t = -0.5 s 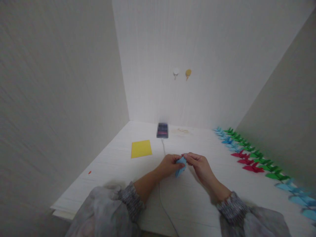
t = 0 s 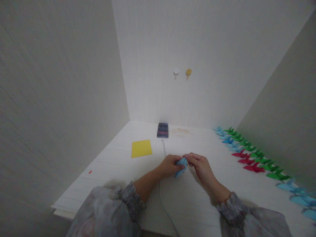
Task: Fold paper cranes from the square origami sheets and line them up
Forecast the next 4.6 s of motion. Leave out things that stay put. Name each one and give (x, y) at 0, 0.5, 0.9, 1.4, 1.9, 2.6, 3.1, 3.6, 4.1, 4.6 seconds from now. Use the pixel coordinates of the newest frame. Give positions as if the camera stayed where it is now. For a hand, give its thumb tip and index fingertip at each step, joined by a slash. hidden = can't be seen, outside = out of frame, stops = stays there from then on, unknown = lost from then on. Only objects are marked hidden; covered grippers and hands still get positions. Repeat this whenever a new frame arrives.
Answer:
light blue folded origami paper: (182, 166) (183, 166) (181, 166) (181, 167) (181, 164) (177, 154) (176, 156) (171, 152) (178, 158) (179, 160)
left hand: (186, 168)/(186, 167) (187, 166)/(185, 169) (187, 164)/(185, 168) (187, 167)/(184, 169) (185, 163)/(184, 164) (180, 153)/(179, 157) (178, 153)/(178, 156) (174, 148)/(174, 150) (181, 155)/(177, 152) (183, 157)/(178, 150)
right hand: (186, 156)/(184, 160) (188, 153)/(185, 156) (184, 156)/(182, 160) (183, 157)/(184, 162) (185, 154)/(182, 157) (179, 159)/(183, 169) (177, 161)/(179, 168) (176, 168)/(177, 172) (182, 156)/(183, 156) (184, 156)/(184, 155)

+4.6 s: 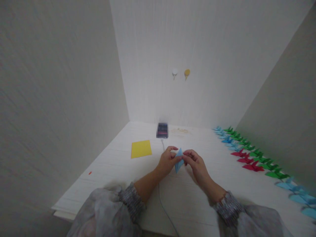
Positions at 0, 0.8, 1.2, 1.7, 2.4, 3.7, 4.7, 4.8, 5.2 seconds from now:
light blue folded origami paper: (179, 160) (183, 166) (177, 157) (178, 159) (179, 157) (179, 157) (182, 158) (181, 158) (184, 162)
left hand: (182, 157)/(178, 151) (188, 166)/(184, 160) (181, 154)/(179, 153) (180, 155)/(180, 156) (182, 156)/(179, 151) (181, 155)/(176, 150) (179, 153)/(173, 151) (179, 153)/(173, 150) (183, 160)/(183, 159)
right hand: (183, 156)/(184, 155) (187, 152)/(186, 161) (189, 151)/(184, 155) (182, 157)/(182, 162) (181, 157)/(182, 161) (182, 155)/(183, 157) (185, 158)/(186, 154) (185, 157)/(186, 155) (186, 160)/(185, 158)

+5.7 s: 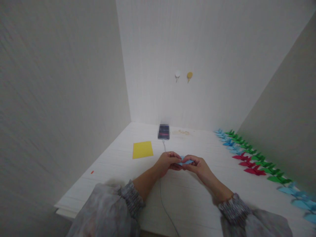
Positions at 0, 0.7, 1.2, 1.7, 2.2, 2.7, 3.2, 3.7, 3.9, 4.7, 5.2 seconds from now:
left hand: (182, 161)/(181, 159) (182, 161)/(179, 159) (183, 161)/(180, 158) (184, 163)/(182, 159) (184, 162)/(178, 162) (184, 163)/(179, 161) (185, 164)/(176, 155) stops
right hand: (183, 166)/(183, 163) (183, 164)/(183, 164) (184, 161)/(184, 164) (185, 158)/(185, 161) (186, 157)/(187, 161) (187, 157)/(187, 160) (187, 157)/(189, 158) (184, 159)/(188, 155) (185, 158)/(190, 150) (190, 156)/(189, 151) (186, 157)/(188, 150)

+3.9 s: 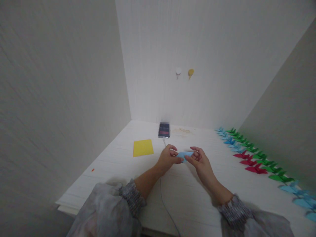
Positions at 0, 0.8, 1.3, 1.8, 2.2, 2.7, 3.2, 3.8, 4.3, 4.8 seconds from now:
light blue folded origami paper: (184, 155) (185, 158) (184, 158) (183, 160) (184, 161) (183, 160) (181, 159) (182, 160) stops
left hand: (185, 160)/(176, 151) (185, 162)/(177, 152) (185, 162)/(177, 153) (185, 164)/(177, 154) (185, 162)/(182, 157) (184, 159)/(182, 155) (183, 158)/(181, 154) (184, 160)/(182, 156) stops
right hand: (186, 156)/(191, 149) (191, 154)/(190, 149) (187, 156)/(189, 148) (186, 158)/(187, 152) (185, 159)/(184, 158) (185, 159)/(184, 155) (185, 159)/(183, 157) (184, 159)/(184, 157) (185, 161)/(184, 158) (187, 161)/(184, 160)

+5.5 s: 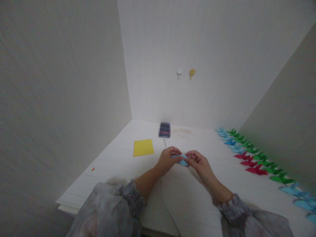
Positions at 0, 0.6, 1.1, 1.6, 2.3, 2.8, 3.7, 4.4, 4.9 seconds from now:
left hand: (184, 158)/(181, 154) (183, 159)/(178, 151) (182, 158)/(177, 149) (181, 155)/(176, 149) (182, 156)/(175, 148) (183, 157)/(176, 148) (176, 147)/(180, 153) (181, 159)/(179, 152) (183, 160)/(178, 152)
right hand: (186, 159)/(186, 156) (186, 159)/(187, 154) (187, 157)/(188, 151) (187, 158)/(189, 151) (186, 158)/(188, 151) (187, 157)/(189, 150) (189, 158)/(188, 156) (186, 164)/(182, 163) (185, 160)/(186, 162)

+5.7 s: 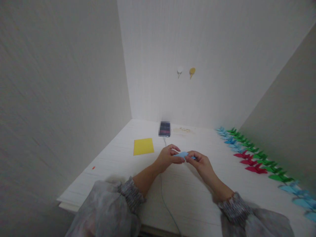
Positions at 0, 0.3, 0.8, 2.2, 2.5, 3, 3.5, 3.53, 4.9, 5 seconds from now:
right hand: (186, 157)/(187, 159) (187, 157)/(187, 157) (186, 157)/(188, 158) (188, 160)/(187, 147) (187, 159)/(184, 156) (184, 156)/(185, 159) (188, 160)/(185, 155) (188, 161)/(185, 155) (185, 161)/(185, 161) (185, 160)/(185, 160)

